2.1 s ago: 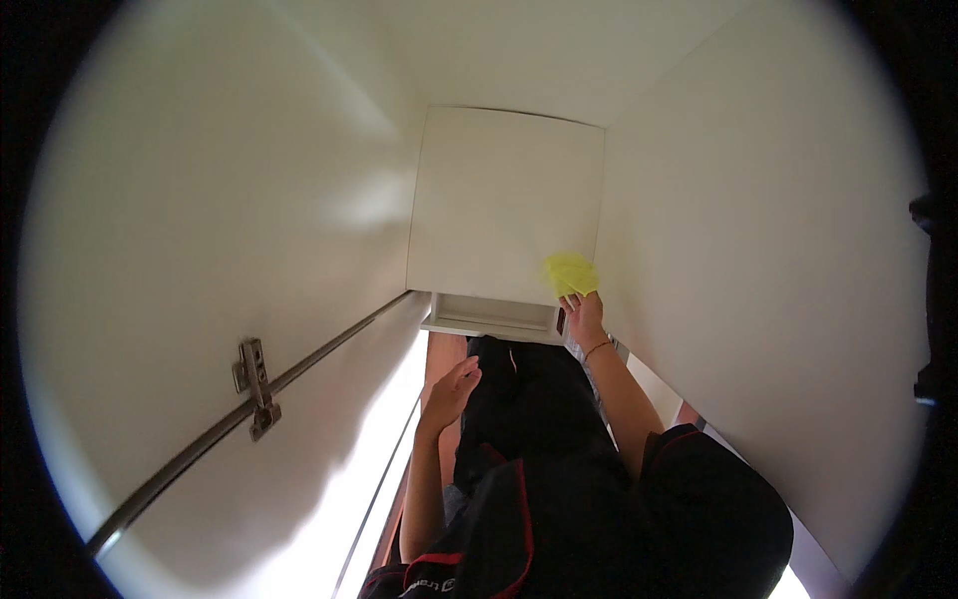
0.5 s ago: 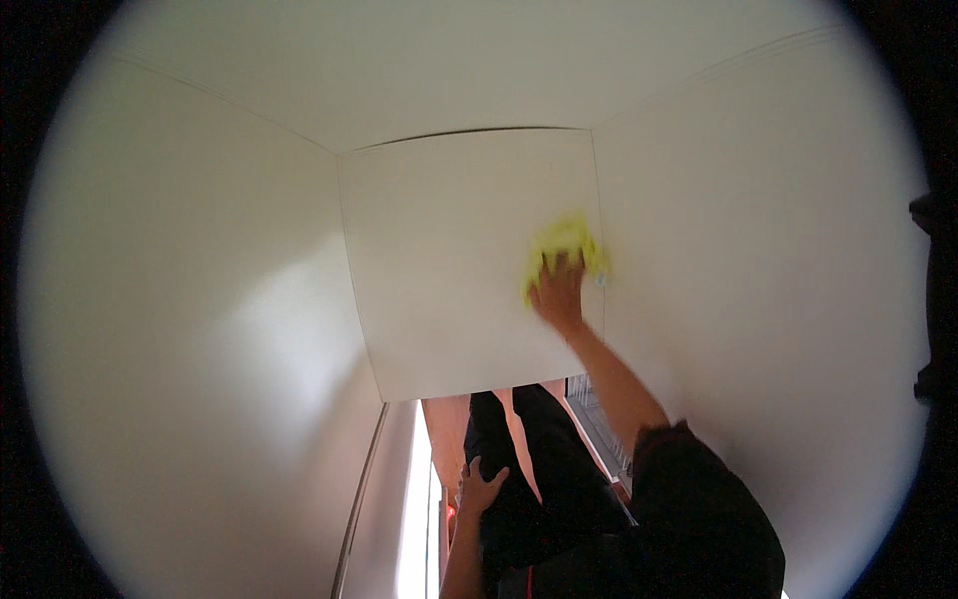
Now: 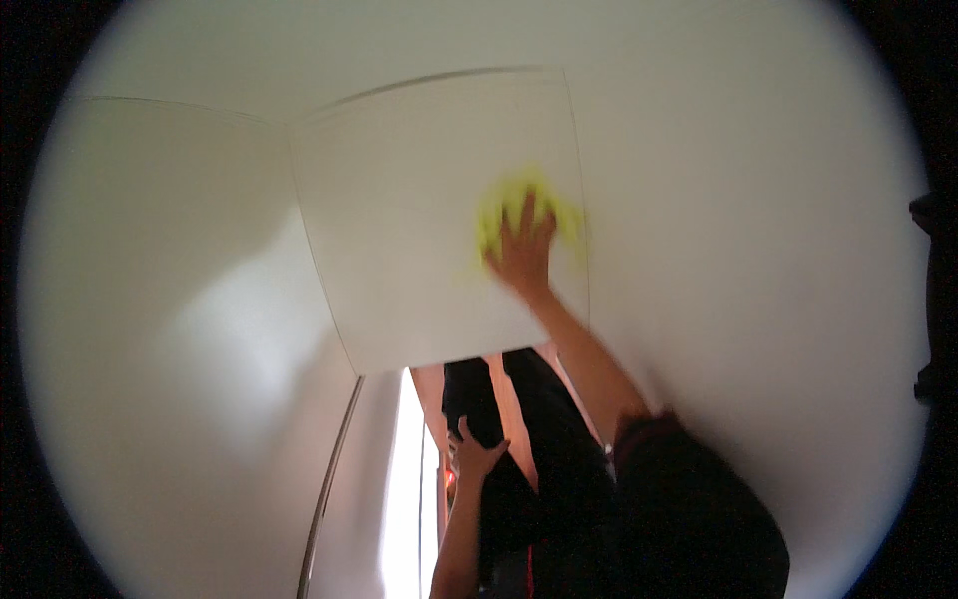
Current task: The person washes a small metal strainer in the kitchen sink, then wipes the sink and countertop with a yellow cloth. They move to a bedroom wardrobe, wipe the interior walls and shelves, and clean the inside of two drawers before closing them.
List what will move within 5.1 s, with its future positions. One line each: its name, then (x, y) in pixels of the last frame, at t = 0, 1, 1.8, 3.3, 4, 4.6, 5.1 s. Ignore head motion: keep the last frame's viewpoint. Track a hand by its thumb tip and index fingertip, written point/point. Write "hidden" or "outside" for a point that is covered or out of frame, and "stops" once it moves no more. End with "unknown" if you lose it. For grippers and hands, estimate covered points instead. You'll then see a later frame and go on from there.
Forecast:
yellow cloth: (524, 214) (568, 347) (379, 92) (388, 129) (535, 215) (374, 301) (361, 331)
right hand: (486, 238)/(504, 194) (579, 364)/(586, 340) (375, 128)/(370, 93) (394, 171)/(395, 136) (541, 238)/(552, 205) (377, 311)/(355, 293) (371, 362)/(357, 337)

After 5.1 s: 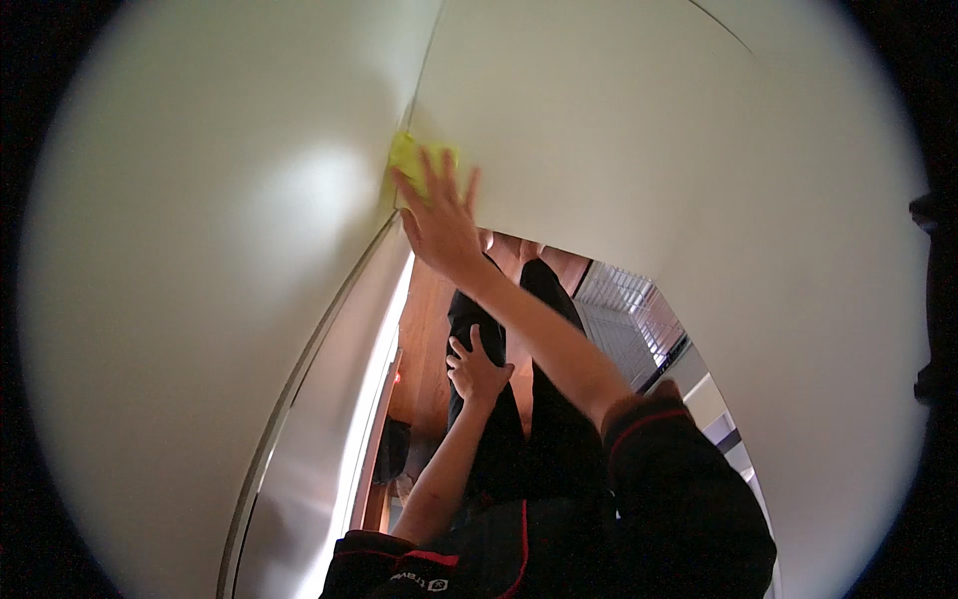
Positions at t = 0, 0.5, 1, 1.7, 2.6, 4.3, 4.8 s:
yellow cloth: (421, 165) (616, 348) (458, 109) (599, 316) (543, 361) (588, 262) (583, 261)
left hand: (506, 366)/(470, 327) (504, 365)/(468, 322) (499, 370)/(469, 325) (483, 366)/(457, 321) (508, 298)/(496, 267) (530, 235)/(549, 211) (516, 227)/(547, 223)
right hand: (415, 208)/(413, 170) (617, 339)/(622, 332) (460, 135)/(442, 110) (619, 311)/(625, 300) (559, 379)/(560, 359) (600, 283)/(608, 260) (597, 279)/(603, 257)

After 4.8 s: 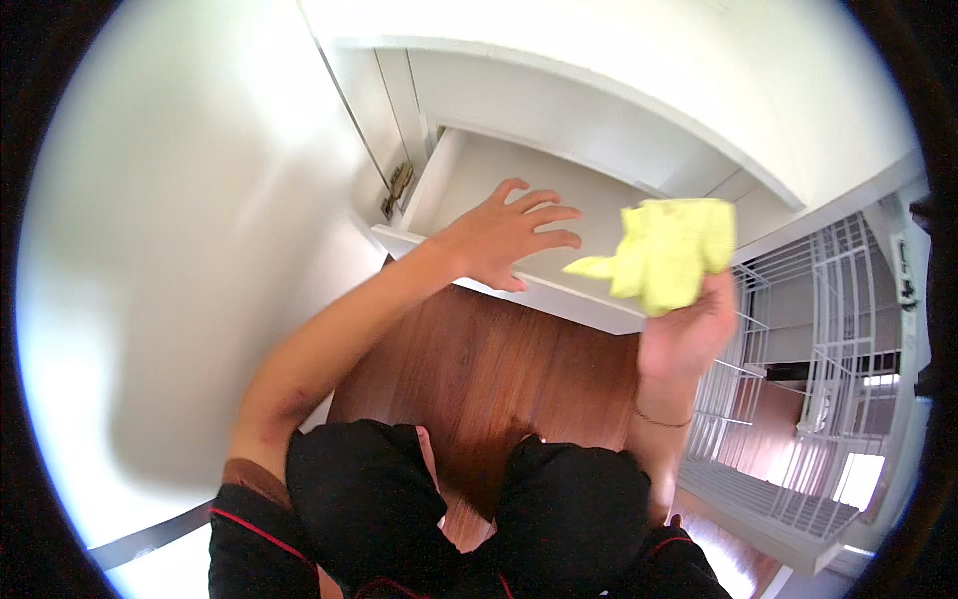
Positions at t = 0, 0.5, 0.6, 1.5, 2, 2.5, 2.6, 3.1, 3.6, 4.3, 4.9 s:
yellow cloth: (669, 252) (678, 292) (672, 291) (576, 260) (681, 359) (677, 243) (601, 199) (458, 118) (600, 164) (603, 388) (350, 286)
white wardrobe drawer: (576, 120) (576, 120) (576, 120) (561, 126) (543, 165) (526, 260) (521, 258) (518, 263) (519, 260) (524, 269) (531, 247)
white wardrobe drawer: (531, 225) (554, 206) stops
left hand: (521, 282)/(577, 246) (572, 165)/(580, 86) (571, 161)/(572, 76) (469, 105)/(491, 128) (448, 204)/(470, 199) (315, 308)/(360, 286) (289, 312)/(334, 285) (299, 320)/(327, 298) (298, 316)/(324, 297) stops
right hand: (709, 271)/(703, 226) (714, 307)/(716, 254) (707, 305)/(711, 252) (594, 240)/(598, 220) (746, 366)/(739, 301) (674, 232)/(647, 161) (598, 185)/(567, 133) (463, 139)/(448, 109) (602, 173)/(605, 148) (604, 404)/(634, 414) (342, 325)/(354, 334)

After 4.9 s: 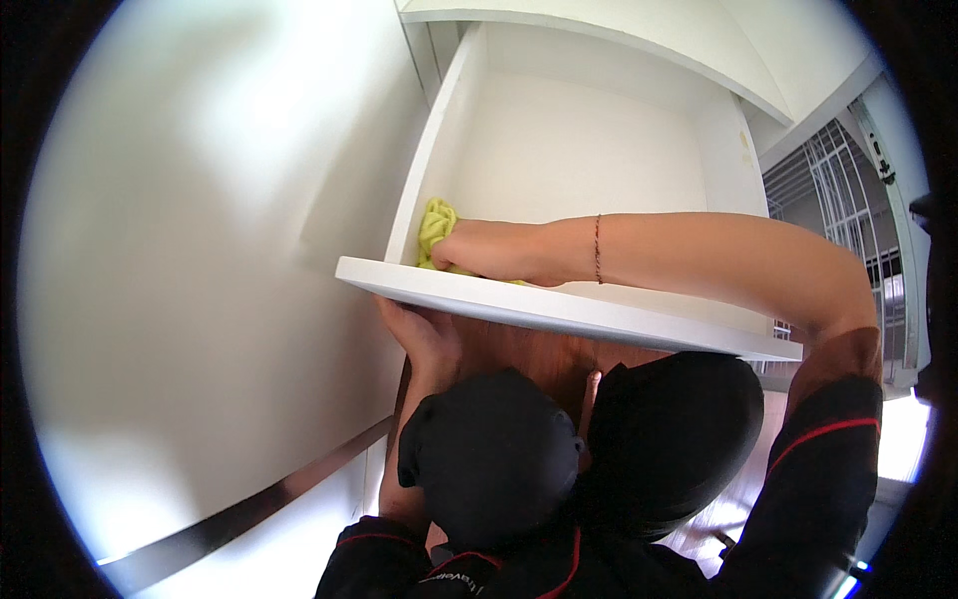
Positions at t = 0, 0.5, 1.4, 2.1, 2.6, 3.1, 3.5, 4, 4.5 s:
yellow cloth: (439, 235) (431, 208) (355, 220) (720, 243) (664, 328) (672, 294) (668, 273) (671, 260) (723, 184)
white wardrobe drawer: (584, 187) (592, 178) (603, 153) (580, 161) (603, 112) (591, 88) stops
white wardrobe drawer: (575, 146) (575, 146) (575, 146) (575, 146) (575, 146) (575, 146) (574, 141) (578, 145) (560, 206)
left hand: (374, 278)/(398, 257) (374, 271)/(396, 245) (388, 204)/(403, 188) (386, 188)/(403, 168) (460, 110)/(501, 138) (497, 47)/(529, 77) (544, 157)/(525, 116) (540, 154)/(529, 110) (514, 286)/(508, 254)
right hand: (439, 269)/(444, 283) (426, 199)/(396, 213) (391, 208)/(402, 182) (762, 316)/(769, 279) (702, 318)/(696, 318) (710, 271)/(687, 269) (725, 272)/(697, 250) (713, 261)/(687, 237) (773, 180)/(732, 151)

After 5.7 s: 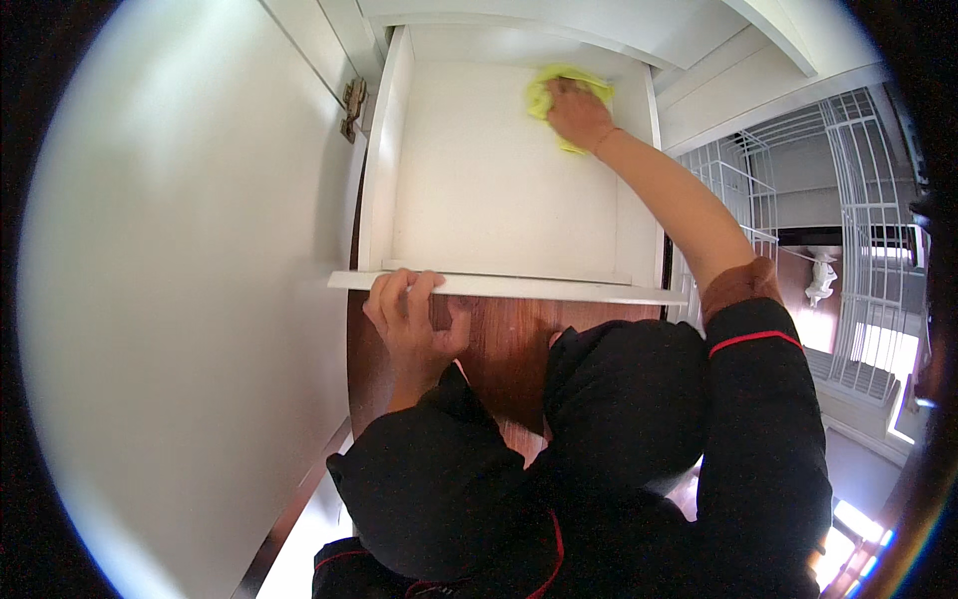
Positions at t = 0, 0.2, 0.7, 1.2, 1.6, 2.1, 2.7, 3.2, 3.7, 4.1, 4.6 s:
yellow cloth: (561, 97) (588, 120) (611, 203) (467, 93) (421, 208) (540, 210) (618, 193) (671, 66) (672, 240) (685, 248) (636, 139)
white wardrobe drawer: (509, 180) (514, 180) (513, 182) (505, 180) (513, 181) (508, 184) (510, 180) (521, 176) (530, 178) (523, 175) (519, 172)
right hand: (550, 107)/(552, 85) (581, 134)/(588, 116) (589, 176)/(590, 169) (441, 108)/(440, 79) (433, 246)/(400, 241) (550, 255)/(523, 264) (623, 256)/(620, 248) (677, 56)/(674, 33) (690, 234)/(686, 230) (718, 231)/(709, 230) (664, 108)/(650, 78)

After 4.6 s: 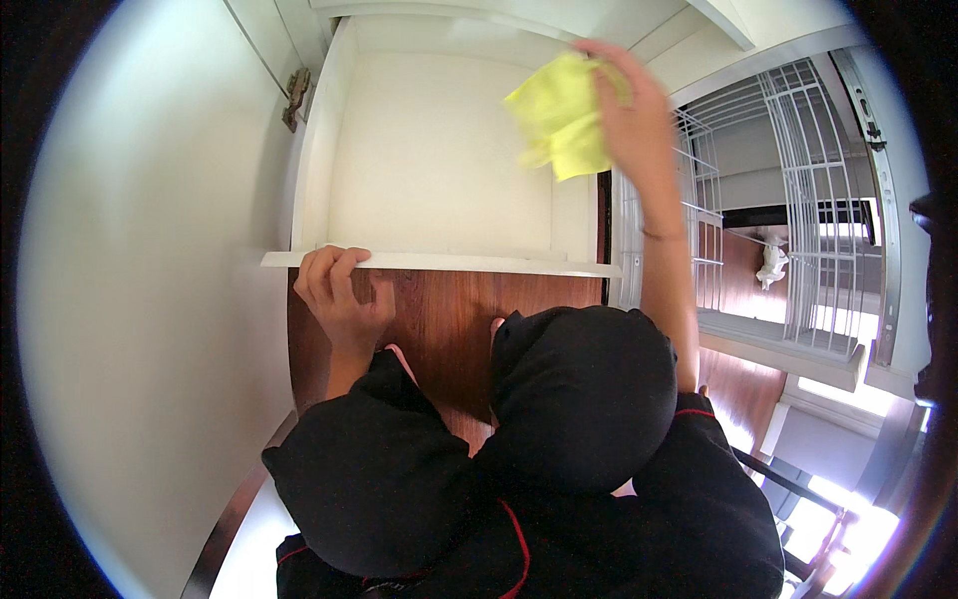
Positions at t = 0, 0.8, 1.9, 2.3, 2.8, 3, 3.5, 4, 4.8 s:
yellow cloth: (566, 114) (520, 198) (371, 203) (542, 195) (498, 183) (335, 239) (441, 248) (421, 243) (283, 129)
white wardrobe drawer: (449, 150) (439, 155) (434, 158) (436, 163) (424, 170) (427, 156) (422, 162) (422, 159) (420, 171)
right hand: (595, 83)/(581, 56) (512, 234)/(526, 225) (391, 231)/(361, 236) (553, 236)/(554, 234) (481, 183)/(470, 184) (346, 235)/(318, 233) (476, 246)/(443, 252) (451, 241)/(431, 247) (339, 145)/(307, 157)

